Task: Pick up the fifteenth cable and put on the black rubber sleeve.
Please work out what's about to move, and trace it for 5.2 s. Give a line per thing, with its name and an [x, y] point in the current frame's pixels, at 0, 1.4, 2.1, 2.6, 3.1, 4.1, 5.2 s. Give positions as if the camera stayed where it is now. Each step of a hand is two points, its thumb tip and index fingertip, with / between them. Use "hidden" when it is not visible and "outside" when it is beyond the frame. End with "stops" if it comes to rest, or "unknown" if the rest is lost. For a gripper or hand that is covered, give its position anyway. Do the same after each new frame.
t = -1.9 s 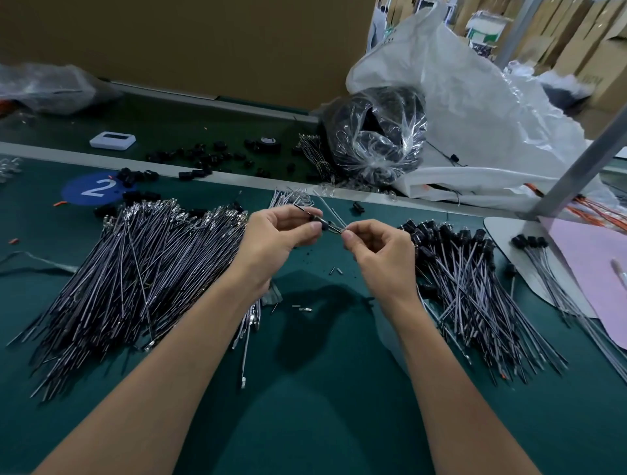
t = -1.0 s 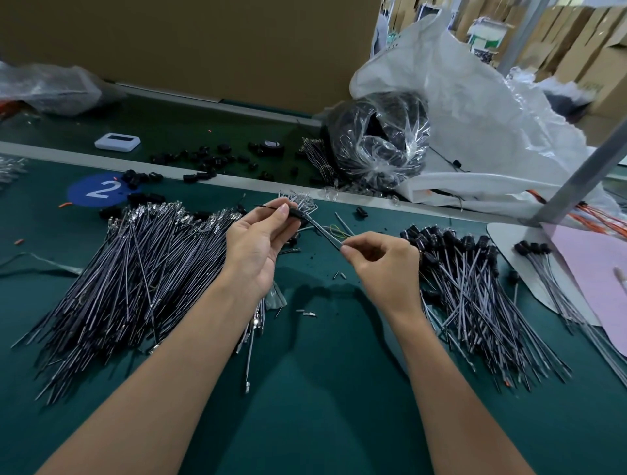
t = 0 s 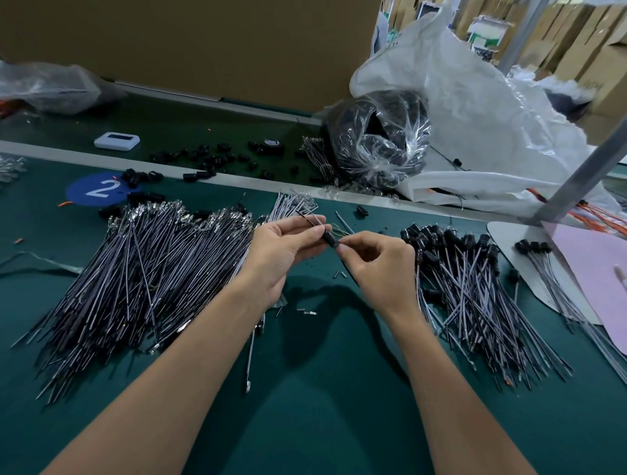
grey and black wire pair: [338, 247] [379, 254] [344, 274] [346, 274] [343, 273] [335, 274] [338, 285]
black rubber sleeve: [330, 239] [389, 212] [326, 216] [332, 232] [326, 224] [324, 224] [329, 232]
left hand: [321, 230]/[325, 221] [299, 185]/[326, 214] [336, 222]/[331, 203] [339, 219]/[336, 215] [324, 208]/[327, 207] [320, 208]/[326, 204] [326, 217]/[329, 212]
right hand: [338, 246]/[335, 243] [391, 211]/[376, 203] [327, 247]/[324, 250] [327, 244]/[326, 243] [329, 241]/[323, 245] [331, 242]/[321, 238] [322, 245]/[319, 245]

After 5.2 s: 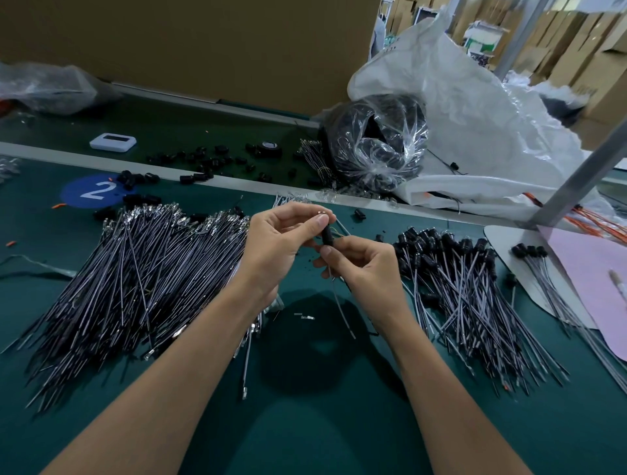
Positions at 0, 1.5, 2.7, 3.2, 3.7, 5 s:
grey and black wire pair: [336, 289] [345, 284] [342, 279] [337, 278] [291, 272] hidden
black rubber sleeve: [327, 236] [338, 227] [337, 229] [337, 224] [314, 220] [324, 224]
left hand: [325, 221]/[328, 216] [343, 240]/[342, 218] [347, 242]/[350, 223] [345, 236]/[348, 213] [323, 235]/[321, 223] [324, 235]/[327, 224]
right hand: [320, 249]/[317, 248] [334, 243]/[328, 245] [331, 240]/[326, 242] [324, 248]/[320, 249] [355, 212]/[340, 236] [328, 192]/[323, 194]

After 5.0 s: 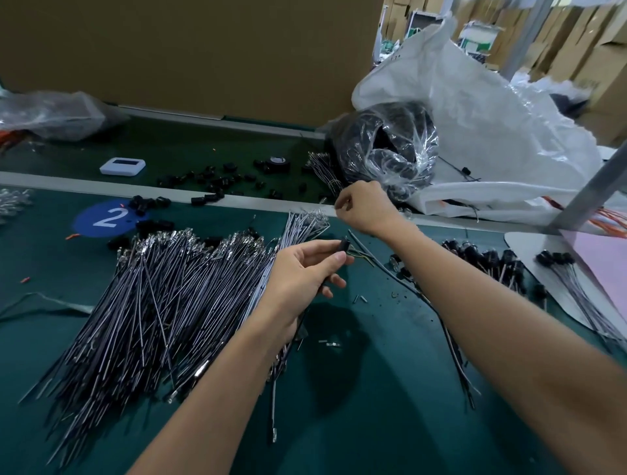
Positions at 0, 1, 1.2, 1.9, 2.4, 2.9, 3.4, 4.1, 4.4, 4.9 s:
grey and black wire pair: hidden hidden hidden hidden hidden hidden hidden [310, 335] [341, 303] [439, 113]
black rubber sleeve: [344, 245] [374, 266] [374, 265] [374, 283] [376, 276] [375, 280] [375, 280] [369, 275] [365, 239] outside
small clear bulb: hidden [385, 259] [385, 260] hidden hidden hidden hidden [393, 266] [383, 266] [406, 266]
left hand: [345, 256]/[348, 245] [371, 277]/[378, 265] [368, 276]/[376, 265] [367, 290]/[377, 278] [366, 283]/[375, 278] [366, 287]/[374, 280] [367, 285]/[376, 276] [368, 286]/[373, 278] [367, 251]/[371, 243] [450, 8]/[461, 3]
right hand: [342, 208]/[337, 209] [384, 257]/[387, 254] [384, 258]/[388, 254] [386, 281]/[383, 271] [390, 276]/[386, 263] [384, 280]/[380, 269] [382, 279]/[380, 272] [398, 264]/[398, 262] [391, 267]/[388, 265] unknown

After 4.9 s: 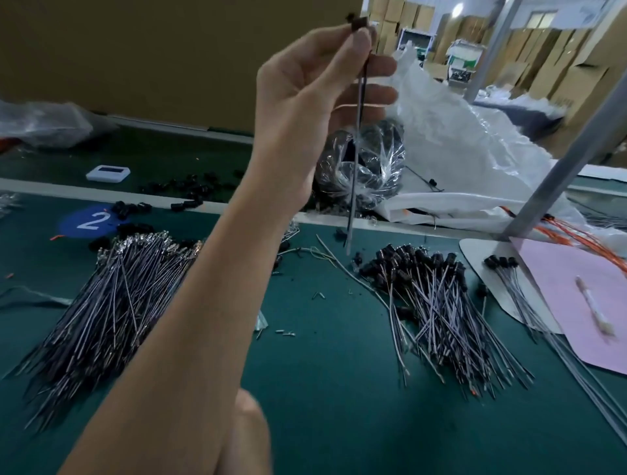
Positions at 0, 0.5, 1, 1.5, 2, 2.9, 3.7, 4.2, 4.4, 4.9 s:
grey and black wire pair: [358, 137] [337, 250] [312, 252] [293, 253] hidden hidden hidden [326, 257] [490, 281] hidden
black rubber sleeve: [360, 24] [338, 168] [333, 222] [299, 215] [301, 224] [329, 262] [333, 277] [375, 235] [476, 214] hidden
small clear bulb: [355, 264] [375, 263] [401, 261] [311, 212] [312, 221] hidden hidden hidden hidden hidden
left hand: [353, 60]/[366, 55] [338, 191]/[347, 166] [341, 234]/[348, 197] [309, 225]/[306, 198] [307, 239]/[306, 206] [324, 268]/[327, 250] [328, 282]/[333, 267] [322, 246]/[309, 214] [282, 218]/[291, 214] [243, 210]/[274, 222]

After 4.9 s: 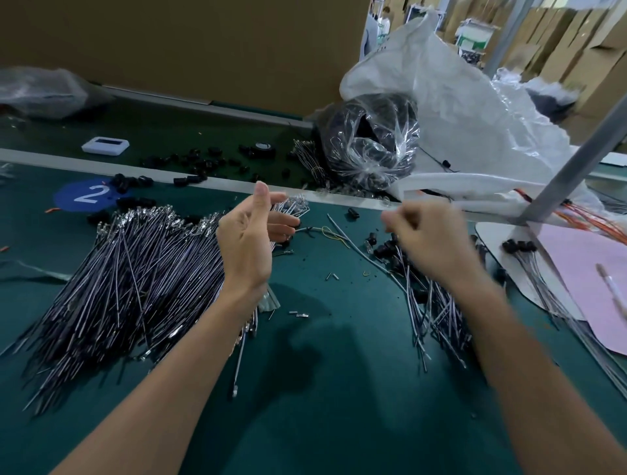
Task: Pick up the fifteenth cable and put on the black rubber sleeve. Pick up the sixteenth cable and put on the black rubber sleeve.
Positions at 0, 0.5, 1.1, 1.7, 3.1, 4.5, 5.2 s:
grey wire with metal terminal: hidden hidden [279, 269] [297, 276] [329, 280] [427, 250] [365, 235]
black wire with metal terminal: hidden hidden hidden hidden [321, 294] hidden [354, 241]
black rubber sleeve: [352, 214] [352, 214] [352, 214] [352, 214] [352, 214] [370, 202] [331, 224]
left hand: [255, 183]/[287, 197] [191, 172]/[237, 186] [198, 172]/[233, 183] [213, 245]/[200, 236] [300, 304]/[326, 291] [363, 195]/[371, 196] [321, 224]/[333, 218]
right hand: [381, 214]/[381, 230] [270, 272]/[257, 261] [298, 236]/[301, 228] [302, 243]/[304, 238] [311, 252]/[307, 256] [427, 256]/[428, 250] [364, 242]/[363, 240]

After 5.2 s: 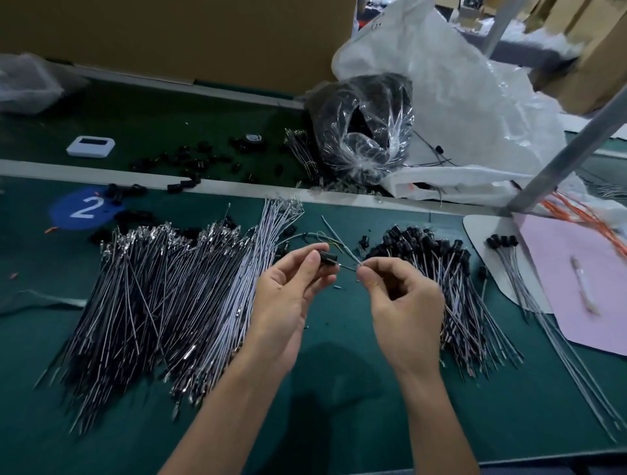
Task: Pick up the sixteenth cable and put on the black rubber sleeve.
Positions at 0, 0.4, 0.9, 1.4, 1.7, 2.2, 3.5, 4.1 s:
grey wire with metal terminal: [359, 262] [357, 262] [341, 263] [338, 273] [329, 279] [331, 279] [349, 280] [336, 294]
black wire with metal terminal: [349, 268] [354, 272] [346, 276] [334, 284] [328, 283] [329, 287] [351, 280] [336, 296]
black rubber sleeve: [327, 259] [320, 262] [333, 272] [309, 268] [307, 268] [317, 276] [393, 254] [318, 262]
left hand: [318, 257]/[329, 248] [310, 260]/[321, 251] [328, 276]/[331, 260] [302, 266]/[302, 252] [298, 266]/[299, 251] [305, 274]/[305, 259] [292, 301]/[294, 279] [319, 277]/[321, 259]
right hand: [358, 268]/[357, 269] [363, 271]/[360, 272] [344, 273]/[345, 272] [345, 280]/[344, 281] [338, 285]/[337, 284] [335, 283]/[335, 283] [390, 259]/[387, 246] [328, 282]/[321, 269]

